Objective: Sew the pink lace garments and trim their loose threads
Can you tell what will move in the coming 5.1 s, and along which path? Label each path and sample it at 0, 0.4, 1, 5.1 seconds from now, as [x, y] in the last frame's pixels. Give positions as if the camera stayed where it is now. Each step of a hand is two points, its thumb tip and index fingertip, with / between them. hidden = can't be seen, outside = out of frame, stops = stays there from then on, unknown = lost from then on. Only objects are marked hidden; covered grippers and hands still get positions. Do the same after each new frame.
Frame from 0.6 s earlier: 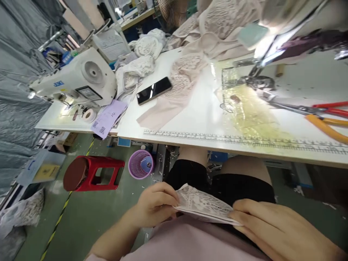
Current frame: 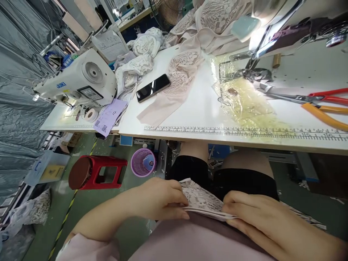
pink lace bra: [204, 201] [219, 207] [223, 208] [217, 219]
left hand: [190, 219]/[187, 208] [215, 209]/[207, 208] [210, 208]/[205, 208] outside/[160, 256]
right hand: [230, 214]/[224, 221] [228, 212]/[229, 216] [226, 207]/[231, 220] unknown

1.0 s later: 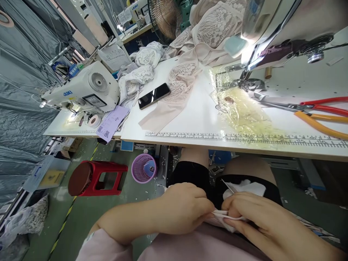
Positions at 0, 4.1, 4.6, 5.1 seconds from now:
pink lace bra: [224, 214] [219, 227] [213, 221] [199, 189]
left hand: [211, 215]/[206, 215] outside outside [203, 223]/[202, 199]

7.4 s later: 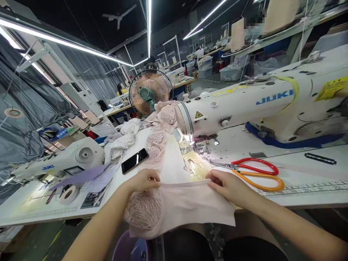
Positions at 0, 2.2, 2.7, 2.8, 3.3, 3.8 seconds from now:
pink lace bra: [171, 206] [184, 237] [168, 182] [168, 182] [167, 186] [167, 186]
left hand: [160, 185]/[158, 185] [141, 242]/[138, 249] [164, 201]/[167, 200] [165, 201]/[168, 200] [162, 207]/[167, 200] [160, 204]/[165, 202]

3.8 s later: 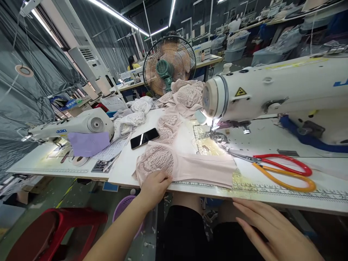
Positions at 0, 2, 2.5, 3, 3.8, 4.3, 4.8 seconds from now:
pink lace bra: [177, 165] outside [224, 218] [215, 195] [219, 197] [224, 194] [215, 190]
left hand: [168, 180]/[173, 179] [214, 238]/[222, 231] unknown
right hand: [240, 221]/[231, 204] [261, 257]/[249, 252] unknown

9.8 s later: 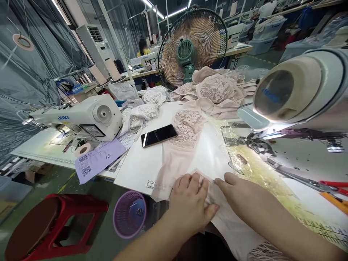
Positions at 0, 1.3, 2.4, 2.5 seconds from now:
pink lace bra: [237, 231] [244, 240] [254, 242] [253, 242]
small gray razor blade: [214, 181] [216, 185] [235, 194] [232, 194]
left hand: [220, 206]/[206, 180] [234, 241]/[230, 197] outside/[253, 210] outside/[251, 210]
right hand: [233, 191]/[222, 192] [230, 191]/[221, 191] [248, 201]/[239, 203] [246, 201]/[239, 205]

